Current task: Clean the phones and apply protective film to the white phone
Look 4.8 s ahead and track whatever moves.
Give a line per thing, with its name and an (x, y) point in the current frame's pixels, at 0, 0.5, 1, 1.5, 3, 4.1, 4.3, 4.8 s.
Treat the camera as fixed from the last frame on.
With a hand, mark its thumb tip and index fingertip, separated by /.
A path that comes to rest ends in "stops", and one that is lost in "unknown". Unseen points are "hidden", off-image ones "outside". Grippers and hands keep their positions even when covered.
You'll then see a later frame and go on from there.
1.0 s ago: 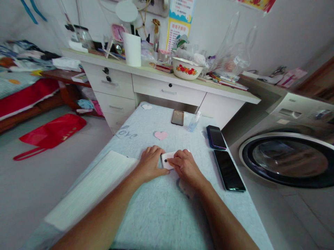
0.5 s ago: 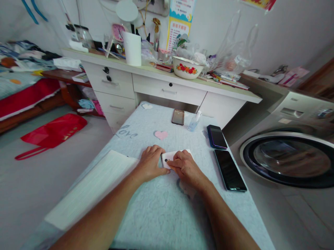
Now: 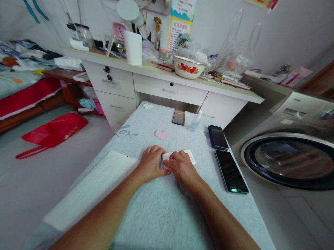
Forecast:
right hand: (166, 167)/(166, 169) (171, 159)/(168, 158) (166, 162)/(164, 162) (168, 164)/(165, 164) (170, 157)/(168, 156) (182, 151)/(179, 153) (187, 151)/(185, 152) (176, 153)/(173, 153)

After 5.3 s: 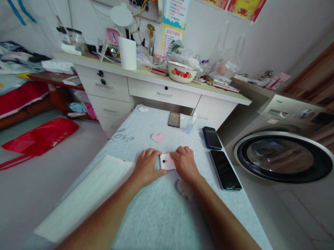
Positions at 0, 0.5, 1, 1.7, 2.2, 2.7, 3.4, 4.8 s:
left hand: (164, 170)/(162, 156) (164, 170)/(162, 156) (165, 170)/(163, 155) (165, 170)/(164, 160) (167, 172)/(163, 162) (168, 172)/(166, 157) (168, 172)/(166, 149) (168, 171)/(167, 155)
right hand: (172, 156)/(171, 157) (184, 157)/(182, 157) (171, 164)/(167, 162) (171, 165)/(166, 163) (179, 159)/(175, 157) (186, 154)/(181, 154) (173, 158)/(170, 157) (190, 153)/(187, 156)

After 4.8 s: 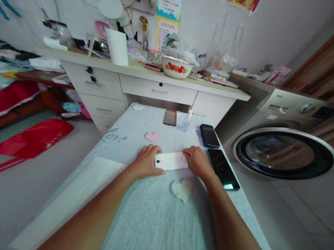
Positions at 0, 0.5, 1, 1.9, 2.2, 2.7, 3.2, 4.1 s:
right hand: (186, 152)/(183, 155) (189, 161)/(184, 164) (185, 153)/(179, 154) (186, 160)/(180, 162) (182, 155)/(177, 155) (185, 155)/(182, 156) (188, 165)/(186, 165) (186, 155)/(181, 154)

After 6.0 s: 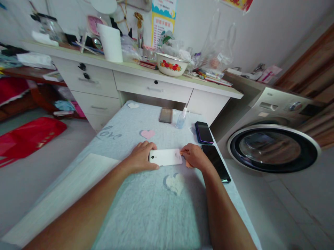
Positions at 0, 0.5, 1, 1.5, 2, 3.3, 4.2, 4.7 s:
small orange cleaning cloth: (188, 164) (193, 170) (191, 163) (183, 162) (183, 160) hidden hidden hidden
right hand: (183, 152)/(180, 154) (187, 162)/(184, 164) (184, 154)/(182, 155) (179, 150)/(176, 151) (182, 149)/(178, 151) (172, 148)/(169, 151) (169, 148)/(165, 149) (170, 148)/(167, 149)

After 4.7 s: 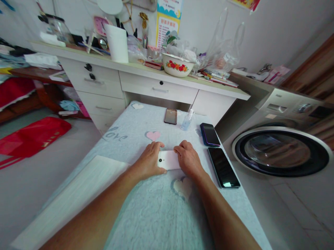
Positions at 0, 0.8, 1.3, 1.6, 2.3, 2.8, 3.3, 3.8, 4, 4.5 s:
small orange cleaning cloth: hidden hidden (195, 174) (195, 173) (193, 168) (202, 176) (192, 167) (192, 166) (197, 169) (203, 175)
left hand: (164, 171)/(165, 149) (164, 171)/(163, 154) stops
right hand: (177, 151)/(173, 152) (185, 152)/(181, 153) (190, 163)/(184, 166) (190, 161)/(184, 164) (188, 155)/(183, 156) (192, 168)/(188, 169) (189, 154)/(183, 155) (188, 153)/(184, 153) (192, 158)/(187, 158) (195, 166)/(190, 167)

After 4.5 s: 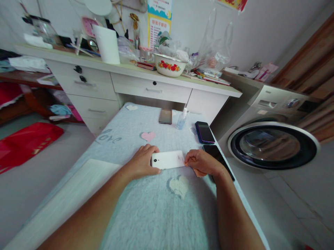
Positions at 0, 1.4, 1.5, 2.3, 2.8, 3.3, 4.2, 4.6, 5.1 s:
small orange cleaning cloth: (198, 172) (191, 173) (191, 173) hidden hidden (187, 160) (189, 153) stops
left hand: (158, 171)/(159, 156) (158, 174)/(159, 155) (157, 174)/(158, 154) (154, 172)/(153, 157) (153, 170)/(154, 157) (151, 168)/(154, 154) (170, 141)/(171, 134) (182, 126)/(177, 117) (186, 120)/(184, 116)
right hand: (190, 164)/(186, 165) (184, 161)/(181, 163) (184, 161)/(182, 163) (175, 153)/(173, 156) (175, 162)/(168, 164) (183, 149)/(181, 148) (188, 143)/(187, 144) stops

